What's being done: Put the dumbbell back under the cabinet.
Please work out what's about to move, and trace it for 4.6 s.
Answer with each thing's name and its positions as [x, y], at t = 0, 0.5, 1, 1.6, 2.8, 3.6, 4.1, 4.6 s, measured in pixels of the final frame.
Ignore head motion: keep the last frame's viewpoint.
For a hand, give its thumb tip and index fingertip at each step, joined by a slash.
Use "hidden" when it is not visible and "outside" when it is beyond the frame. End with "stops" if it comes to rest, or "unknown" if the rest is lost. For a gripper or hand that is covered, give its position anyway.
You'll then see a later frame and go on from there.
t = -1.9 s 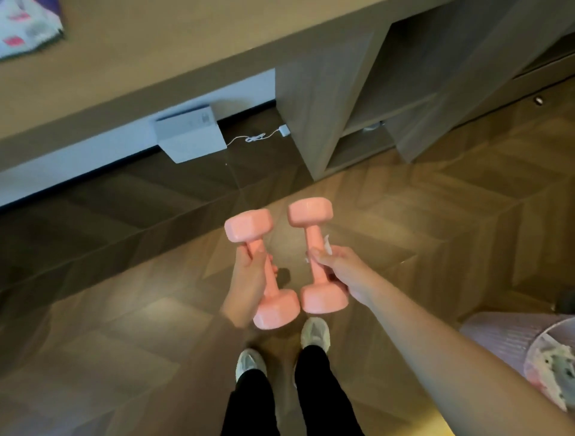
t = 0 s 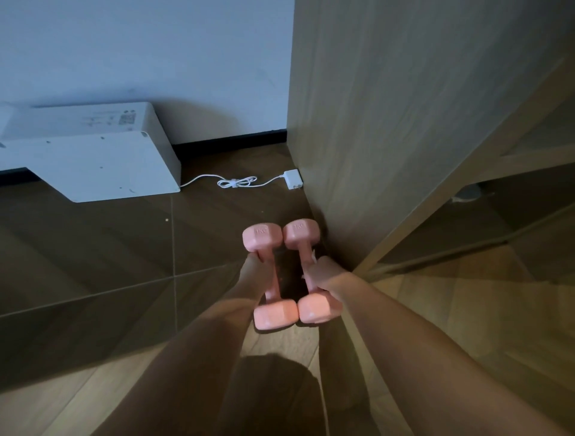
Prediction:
pink dumbbell: hidden [269, 271] [270, 268] [274, 251] stops
pink dumbbell: [310, 270] [311, 266] [310, 263] [311, 245] stops
right hand: [300, 258]/[306, 270] [316, 268]/[314, 273] [327, 311]/[315, 278] [330, 275]/[326, 271] [323, 292]/[315, 259] [291, 300]/[272, 273] [331, 299]/[309, 276] [317, 284]/[312, 276]

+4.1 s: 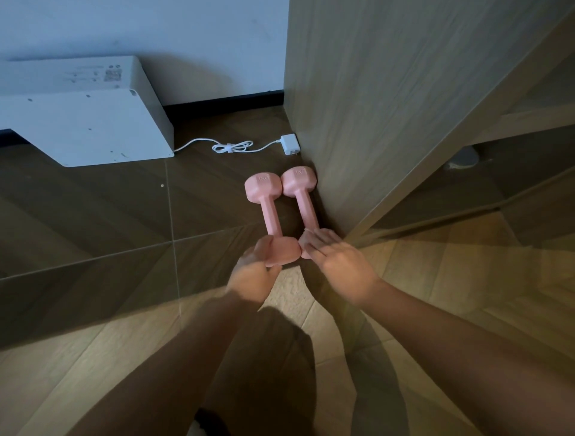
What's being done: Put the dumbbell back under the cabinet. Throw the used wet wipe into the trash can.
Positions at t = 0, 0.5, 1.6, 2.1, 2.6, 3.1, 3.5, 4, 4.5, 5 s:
white wet wipe: hidden [307, 257] [361, 353] hidden hidden hidden hidden hidden hidden hidden
left hand: [277, 262]/[271, 231] [302, 250]/[296, 238] [296, 275]/[298, 290] unknown
right hand: [326, 262]/[305, 241] [312, 247]/[308, 239] [391, 381]/[366, 317] unknown

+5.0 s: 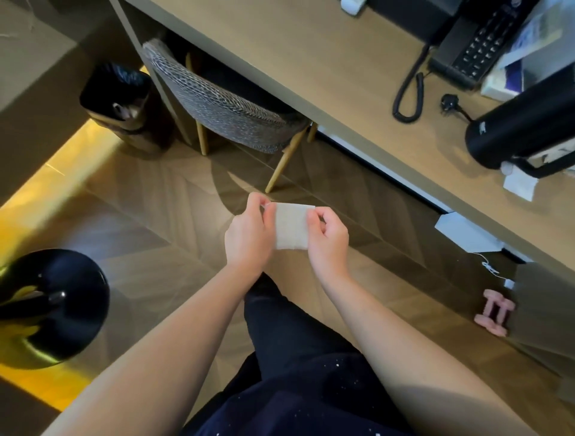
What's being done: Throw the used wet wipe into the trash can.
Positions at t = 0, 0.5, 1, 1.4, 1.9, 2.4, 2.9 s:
white wet wipe: [292, 226] [203, 130] [95, 69] [64, 17] outside [62, 58] [120, 106]
left hand: [269, 203]/[267, 208] [179, 100]/[179, 107] [71, 33]/[76, 43] outside outside [65, 42]/[63, 46] [108, 97]/[117, 97]
right hand: [311, 209]/[305, 215] [224, 119]/[218, 127] [123, 61]/[113, 66] [91, 12]/[79, 16] outside [84, 62]/[77, 67] [126, 111]/[138, 113]

